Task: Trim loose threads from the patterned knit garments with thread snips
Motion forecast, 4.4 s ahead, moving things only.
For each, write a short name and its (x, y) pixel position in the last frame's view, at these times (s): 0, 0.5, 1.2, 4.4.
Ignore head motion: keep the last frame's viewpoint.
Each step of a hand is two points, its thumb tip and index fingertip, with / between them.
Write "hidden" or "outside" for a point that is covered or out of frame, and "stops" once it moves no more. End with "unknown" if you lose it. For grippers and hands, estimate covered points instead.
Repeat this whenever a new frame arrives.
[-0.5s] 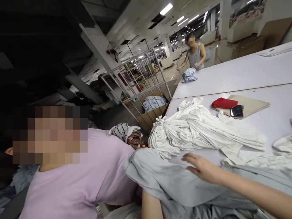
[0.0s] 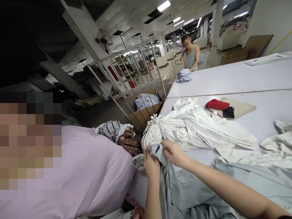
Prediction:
light grey pants: (187, 190) (190, 174) (180, 175) (139, 209)
right hand: (162, 150)/(160, 148) (190, 119)/(188, 118) (179, 109)/(175, 107) outside/(159, 218)

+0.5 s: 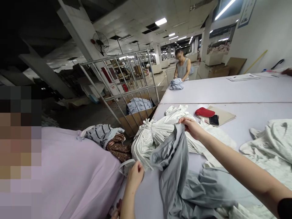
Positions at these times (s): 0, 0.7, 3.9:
light grey pants: (180, 179) (170, 180) outside
left hand: (143, 167)/(141, 170) (157, 159)/(155, 150) (111, 185)/(122, 173)
right hand: (181, 125)/(179, 124) (171, 115)/(168, 113) outside

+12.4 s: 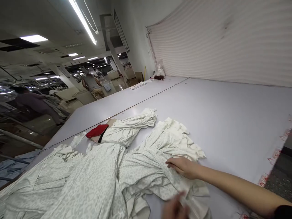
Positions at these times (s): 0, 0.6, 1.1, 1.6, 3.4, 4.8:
green thread snips: hidden hidden (213, 215) (209, 204) (210, 201) (204, 188)
loose patterned knit garment: (153, 170) (162, 167) (160, 168) (158, 171) (153, 176) (152, 177)
right hand: (170, 163)/(165, 163) (194, 159)/(188, 157) outside (208, 208)/(201, 200) (208, 204)/(205, 205) (200, 189)/(194, 185)

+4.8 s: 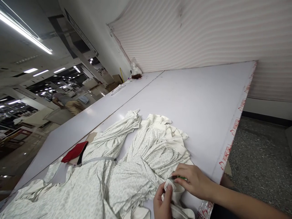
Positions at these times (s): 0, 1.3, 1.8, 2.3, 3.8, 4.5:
green thread snips: (179, 178) (186, 157) (182, 167) (189, 153) (180, 173) (188, 148)
loose patterned knit garment: (141, 181) (146, 172) (146, 177) (148, 172) (146, 177) (148, 169)
left hand: (169, 185)/(171, 184) (176, 168)/(174, 168) (171, 172)/(172, 170) (165, 173)/(164, 175) (172, 175)/(172, 173) (171, 162)/(174, 162)
right hand: (175, 181)/(170, 179) (186, 163)/(177, 158) (179, 171)/(174, 165) (184, 155)/(183, 154) (177, 174)/(173, 171) (184, 150)/(183, 151)

